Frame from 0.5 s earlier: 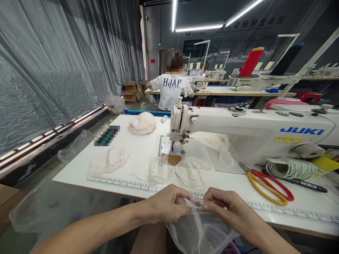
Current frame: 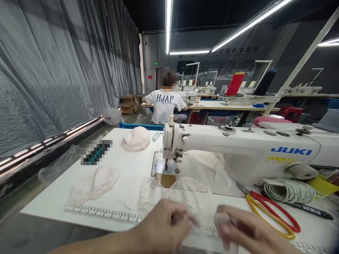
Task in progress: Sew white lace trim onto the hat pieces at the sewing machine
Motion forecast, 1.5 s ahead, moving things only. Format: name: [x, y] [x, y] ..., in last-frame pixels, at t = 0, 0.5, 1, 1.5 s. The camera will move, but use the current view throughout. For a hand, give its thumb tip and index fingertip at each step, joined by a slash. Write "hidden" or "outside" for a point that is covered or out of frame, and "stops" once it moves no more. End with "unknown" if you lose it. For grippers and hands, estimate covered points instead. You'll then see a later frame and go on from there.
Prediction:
sheer white mesh fabric piece: [204, 233] [206, 198] [248, 211] outside
left hand: [189, 220]/[195, 225] [183, 194]/[185, 188] [230, 218]/[227, 181] outside/[208, 229]

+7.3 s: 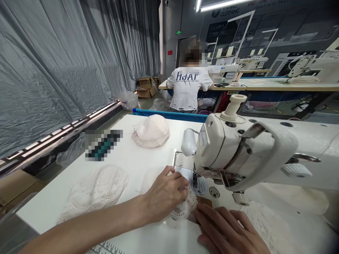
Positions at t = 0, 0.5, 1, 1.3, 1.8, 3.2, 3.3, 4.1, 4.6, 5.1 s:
sheer white mesh fabric piece: [155, 181] [152, 182] [161, 171] [160, 169] [161, 169] [161, 167] [161, 167] [162, 169] [161, 169] [160, 166]
white lace piece: [183, 203] [184, 203] [185, 192] [185, 190] [184, 179] [183, 174] [183, 174] [184, 173] [184, 172] [183, 168]
left hand: [184, 189]/[183, 196] [185, 196]/[184, 201] [189, 185]/[189, 186] [189, 183]/[187, 186] [179, 192]/[174, 200] [181, 193]/[177, 200] [181, 195]/[177, 201] [191, 213]/[194, 200] [191, 212]/[192, 200] [192, 202]/[192, 188]

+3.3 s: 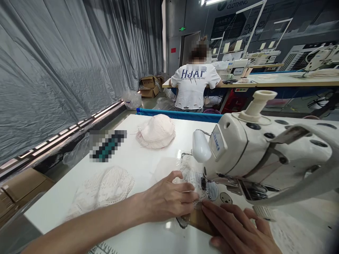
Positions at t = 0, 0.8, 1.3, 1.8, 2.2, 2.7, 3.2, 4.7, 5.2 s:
sheer white mesh fabric piece: [167, 170] [168, 172] [167, 172] [166, 169] [169, 197] [166, 186] [165, 185] [167, 179] [169, 178]
white lace piece: [192, 178] [192, 177] [192, 176] [192, 171] [196, 201] [202, 206] [198, 194] [194, 174] [193, 174]
left hand: [190, 201]/[186, 207] [202, 223]/[204, 208] [202, 221]/[202, 208] [202, 210]/[202, 194] outside/[206, 230] [212, 217]/[202, 204] [200, 214]/[199, 216] [213, 214]/[205, 202] [213, 219]/[200, 211]
right hand: [211, 234]/[204, 206] [216, 228]/[206, 206] [218, 229]/[207, 207] [216, 221]/[207, 201] [216, 231]/[207, 209] [219, 215]/[211, 195] [217, 240]/[207, 220] [216, 223]/[209, 200] [216, 231]/[211, 207]

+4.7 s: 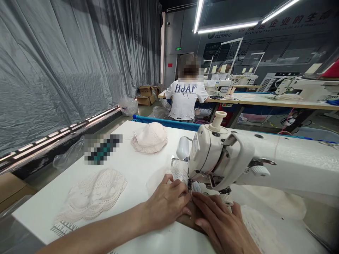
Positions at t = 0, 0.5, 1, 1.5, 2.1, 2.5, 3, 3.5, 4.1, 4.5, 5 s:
sheer white mesh fabric piece: [158, 179] [159, 179] [160, 171] outside [171, 246] [167, 231] [178, 210] [178, 177] [177, 180] stops
white lace piece: [181, 175] [180, 175] [180, 171] [188, 245] [184, 234] [180, 223] [187, 210] [194, 199] [192, 199] [191, 197] [191, 195]
left hand: [194, 208]/[189, 199] [193, 212]/[184, 206] [189, 202]/[185, 193] [184, 250]/[187, 226] [188, 209]/[185, 207] [177, 189]/[185, 190] [183, 188]/[180, 192] [204, 249]/[190, 209] [184, 201]/[187, 208] [185, 203]/[187, 210] [186, 208]/[188, 213]
right hand: [197, 216]/[192, 198] [196, 223]/[193, 204] [196, 217]/[193, 202] [202, 224]/[196, 221] [208, 221]/[200, 207] [193, 236]/[189, 216] [201, 207]/[195, 192] [200, 229]/[193, 216] [209, 220]/[195, 222] [209, 224]/[193, 225] [207, 224]/[193, 224]

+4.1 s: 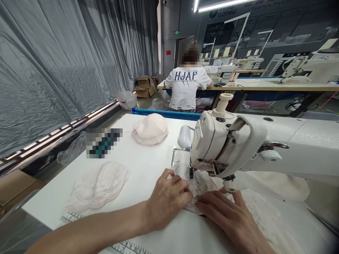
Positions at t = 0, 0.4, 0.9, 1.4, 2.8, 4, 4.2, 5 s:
sheer white mesh fabric piece: [179, 169] [179, 170] [178, 170] [179, 160] [179, 161] [145, 200] [139, 239] outside
white lace piece: [195, 187] [194, 185] [194, 183] [190, 174] [189, 174] [153, 210] outside outside
left hand: [186, 189]/[190, 195] [187, 191]/[190, 198] [189, 196]/[191, 201] [188, 185]/[191, 185] [185, 185]/[186, 191] outside/[158, 235] outside outside
right hand: [212, 207]/[198, 208] [212, 210]/[196, 211] [211, 210]/[196, 210] [199, 201]/[195, 184] [203, 207]/[198, 194] outside/[162, 236] outside outside

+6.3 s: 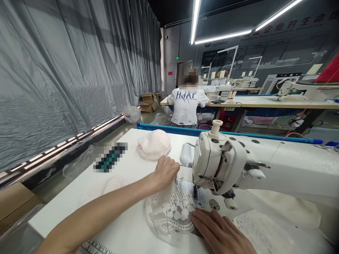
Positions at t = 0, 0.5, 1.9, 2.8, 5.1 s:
sheer white mesh fabric piece: [167, 210] [155, 203] [158, 189] [167, 183] hidden
white lace piece: [171, 208] [173, 210] [170, 194] [175, 184] hidden
left hand: [178, 176]/[179, 181] [198, 217]/[193, 212] [196, 209]/[193, 202] [194, 206]/[193, 214] unknown
right hand: [198, 248]/[190, 218] [219, 236]/[206, 233] [210, 237]/[198, 219] [206, 232]/[199, 217] unknown

